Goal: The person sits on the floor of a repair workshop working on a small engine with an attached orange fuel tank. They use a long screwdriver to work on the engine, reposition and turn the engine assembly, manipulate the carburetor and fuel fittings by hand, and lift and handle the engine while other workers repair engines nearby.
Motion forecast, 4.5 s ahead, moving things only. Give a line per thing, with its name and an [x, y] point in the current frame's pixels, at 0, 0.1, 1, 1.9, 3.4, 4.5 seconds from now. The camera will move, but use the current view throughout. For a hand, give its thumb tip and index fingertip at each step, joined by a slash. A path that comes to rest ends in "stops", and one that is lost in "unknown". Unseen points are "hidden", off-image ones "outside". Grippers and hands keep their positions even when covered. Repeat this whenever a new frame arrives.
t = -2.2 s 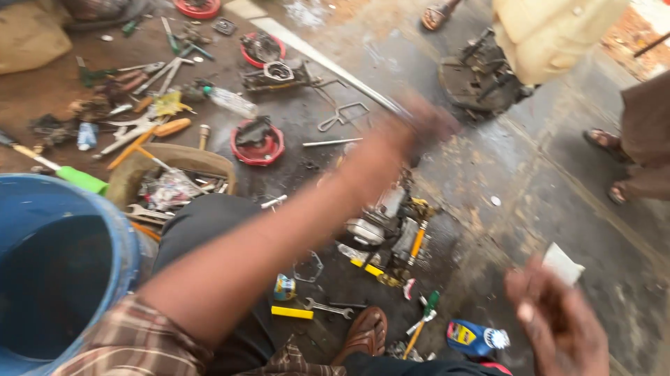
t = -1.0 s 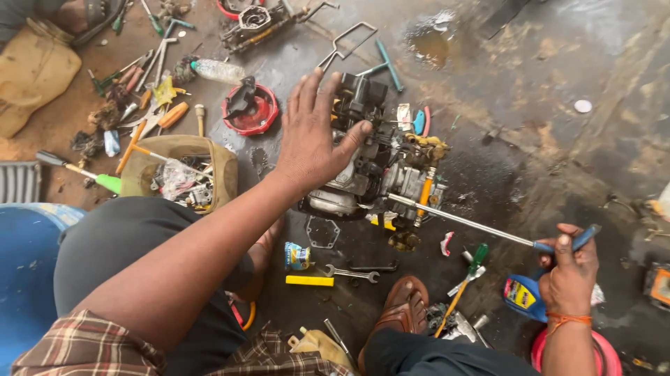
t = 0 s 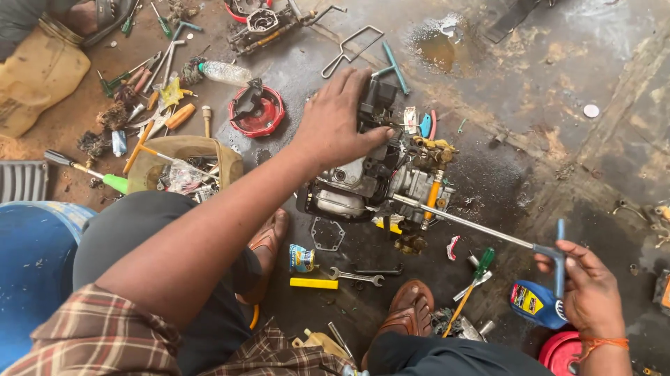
long T-handle socket wrench with blue grip: [484, 229] [484, 229] [488, 222] [483, 230] [494, 179] [487, 178]
left hand: [389, 134]/[366, 64] [390, 131]/[366, 72] [391, 120]/[375, 68] [387, 129]/[368, 73] [394, 102]/[380, 65] [386, 110]/[368, 85]
right hand: [567, 259]/[561, 244] [564, 271]/[557, 245] [565, 211]/[557, 224] [558, 227]/[551, 238] [611, 186]/[592, 190] [632, 217]/[596, 185]

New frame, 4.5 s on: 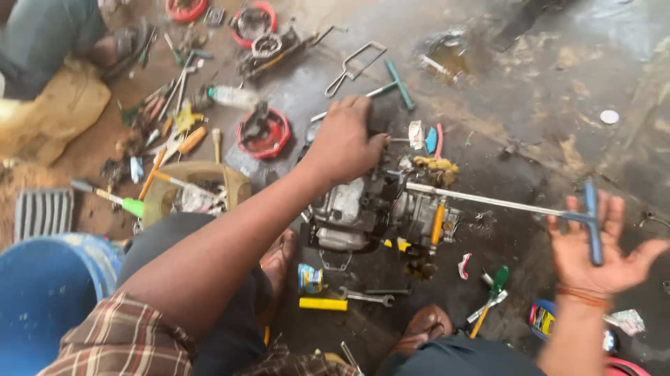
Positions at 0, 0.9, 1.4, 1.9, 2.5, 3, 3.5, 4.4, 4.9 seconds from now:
long T-handle socket wrench with blue grip: [502, 204] [509, 210] [501, 208] [555, 254] [525, 238] [476, 218] [479, 209] [481, 203] [482, 202]
small engine with orange fuel tank and brass pump: [377, 201] [382, 201] [369, 198] [385, 187] [405, 145] [447, 159] [450, 173] [447, 179] [474, 171]
left hand: [390, 140]/[371, 115] [382, 139]/[372, 118] [379, 138]/[372, 115] [380, 140]/[375, 118] [389, 136]/[387, 114] [396, 138]/[396, 117] [396, 140]/[395, 119] [394, 141]/[391, 120] [420, 145]/[437, 130]
right hand: [666, 255]/[623, 217] [605, 192]/[588, 216] [589, 196]/[580, 218] outside/[661, 273] [612, 242]/[605, 256] [576, 235]/[552, 221] [570, 220]/[557, 217] [571, 212]/[560, 206] [542, 198]/[541, 197]

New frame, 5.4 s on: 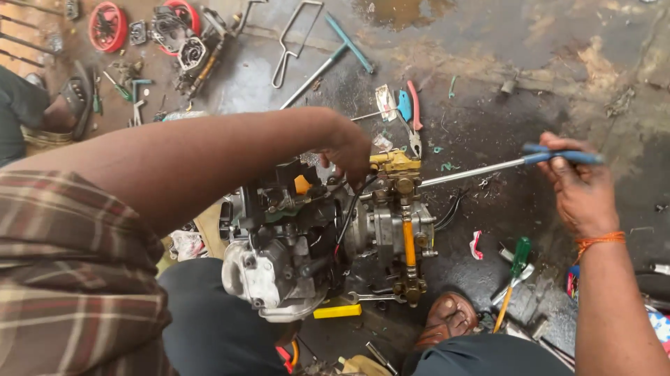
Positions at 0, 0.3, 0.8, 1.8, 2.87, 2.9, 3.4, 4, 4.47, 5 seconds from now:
long T-handle socket wrench with blue grip: [471, 173] [471, 183] [474, 190] [470, 180] [479, 184] [478, 182] [462, 186] [462, 183] [460, 188] [461, 191]
small engine with orange fuel tank and brass pump: [325, 230] [334, 225] [332, 227] [330, 225] [338, 230] stops
left hand: [359, 187]/[360, 182] [365, 195]/[360, 189] [363, 194]/[360, 196] [359, 196]/[358, 195] [473, 199]/[448, 189] [470, 200]/[446, 189] [437, 196]/[429, 191] [442, 194]/[431, 187] [434, 196]/[425, 194] [476, 151]/[444, 145]
right hand: [553, 160]/[556, 148] [555, 169]/[562, 160] [564, 165]/[565, 152] [558, 163]/[554, 151] [560, 201]/[575, 152] [553, 194]/[570, 150] [523, 155]/[540, 162] [551, 148]/[545, 151] [593, 155]/[549, 143] [524, 156]/[560, 163]

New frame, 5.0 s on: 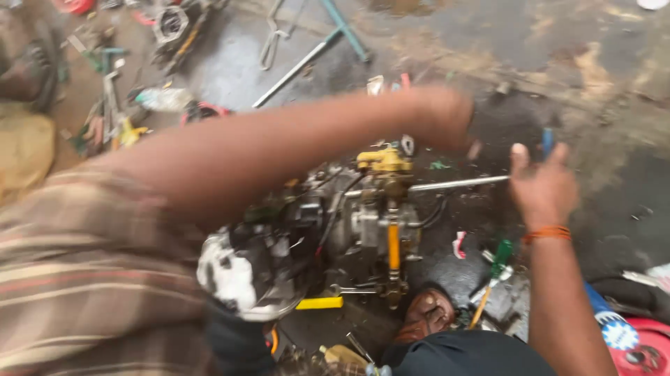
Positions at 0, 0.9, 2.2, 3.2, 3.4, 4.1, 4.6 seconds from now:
long T-handle socket wrench with blue grip: [450, 185] [476, 235] [480, 297] [452, 290] [447, 287] [447, 281] [437, 278]
small engine with orange fuel tank and brass pump: [312, 230] [297, 267] [304, 291] stops
left hand: [465, 151]/[434, 143] [274, 226]/[266, 192] [279, 340]/[285, 255] [275, 344]/[293, 268] [277, 341]/[289, 264] [280, 341]/[294, 266] [282, 340]/[294, 270]
right hand: [512, 150]/[547, 157] [529, 252]/[520, 238] [529, 337]/[524, 317] [503, 325]/[497, 305] [495, 323]/[489, 303] [507, 322]/[486, 309] [477, 305]/[524, 293]

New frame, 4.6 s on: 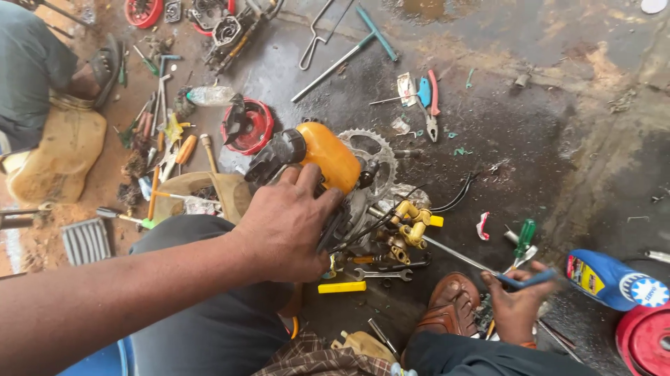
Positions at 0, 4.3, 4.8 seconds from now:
long T-handle socket wrench with blue grip: [450, 251] hidden outside
small engine with orange fuel tank and brass pump: [343, 211] [330, 190] [338, 235]
left hand: [321, 255]/[335, 196] [402, 199]/[394, 190] [365, 243]/[360, 210]

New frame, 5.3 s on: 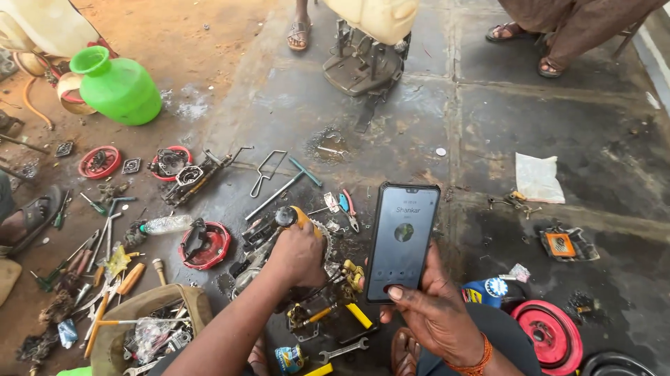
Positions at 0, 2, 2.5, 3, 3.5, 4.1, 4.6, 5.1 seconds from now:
small engine with orange fuel tank and brass pump: [293, 266] [289, 233] [291, 226] [288, 238] [285, 264] [272, 267] [266, 269] [281, 266]
left hand: [316, 273]/[307, 252] [325, 241]/[314, 237] [322, 232]/[313, 230] [321, 256]/[311, 245] [312, 271]/[303, 254] [317, 269]/[317, 249] [339, 255]/[318, 252] [340, 236]/[322, 231]

